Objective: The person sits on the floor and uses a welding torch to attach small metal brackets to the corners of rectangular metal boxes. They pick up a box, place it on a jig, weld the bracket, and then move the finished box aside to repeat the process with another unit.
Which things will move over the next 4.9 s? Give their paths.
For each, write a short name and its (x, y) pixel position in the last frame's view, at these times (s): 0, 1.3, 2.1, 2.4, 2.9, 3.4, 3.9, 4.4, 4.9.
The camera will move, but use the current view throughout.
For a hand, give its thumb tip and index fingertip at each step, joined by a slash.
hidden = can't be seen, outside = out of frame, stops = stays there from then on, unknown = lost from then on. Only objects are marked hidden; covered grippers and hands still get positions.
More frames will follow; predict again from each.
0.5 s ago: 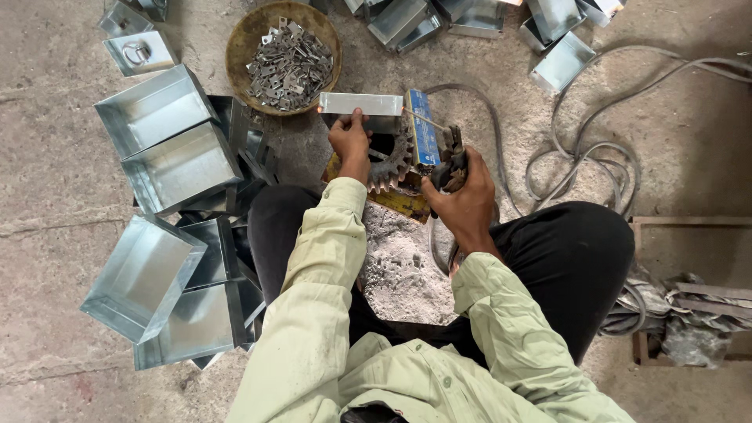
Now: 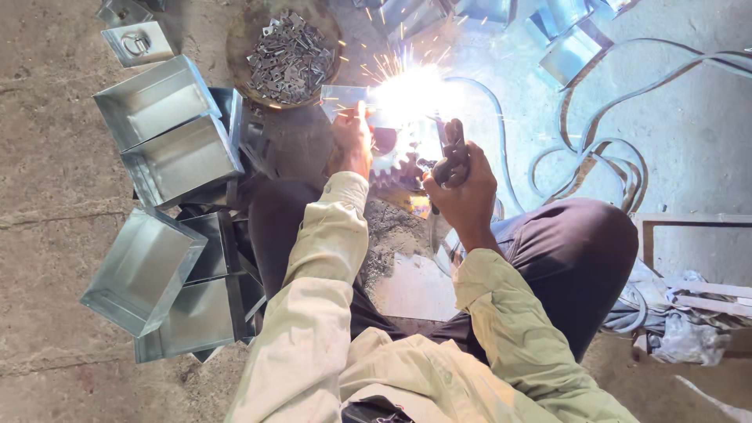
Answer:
welding electrode holder: (452, 156) (470, 155) (467, 161) (472, 157) (473, 160) (453, 168) (448, 169) (447, 166) (446, 164)
rectangular sheet-metal box: (362, 106) hidden (274, 61) stops
rectangular sheet-metal box: (143, 274) (143, 274) (141, 283) (226, 186) (366, 137) (368, 128) stops
left hand: (360, 103)/(360, 111) outside (135, 312)/(134, 302) (189, 237)/(170, 201) (366, 148)/(374, 119) (365, 137)/(374, 107) (335, 93)/(331, 61) (322, 76)/(313, 59) (323, 74)/(314, 58)
right hand: (428, 175)/(451, 151) (434, 164)/(470, 144) (435, 174)/(467, 156) (439, 168)/(473, 153) (437, 174)/(472, 157) (425, 184)/(463, 156) (423, 185)/(457, 155) stops

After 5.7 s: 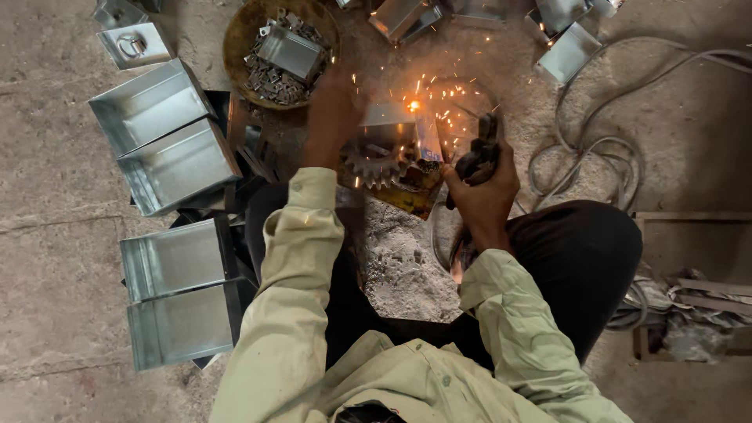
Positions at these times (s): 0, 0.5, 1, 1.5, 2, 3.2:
welding electrode holder: (481, 153) (473, 156) (457, 158) (450, 157) (449, 157) (458, 152)
rectangular sheet-metal box: (378, 121) (364, 96) (357, 107) stops
left hand: (366, 91)/(349, 70) (371, 100)/(364, 96) (357, 105)/(358, 109) stops
right hand: (445, 167)/(485, 139) (442, 170)/(480, 146) (430, 177)/(465, 145) (424, 175)/(459, 141) (425, 175)/(459, 140) (430, 173)/(461, 144)

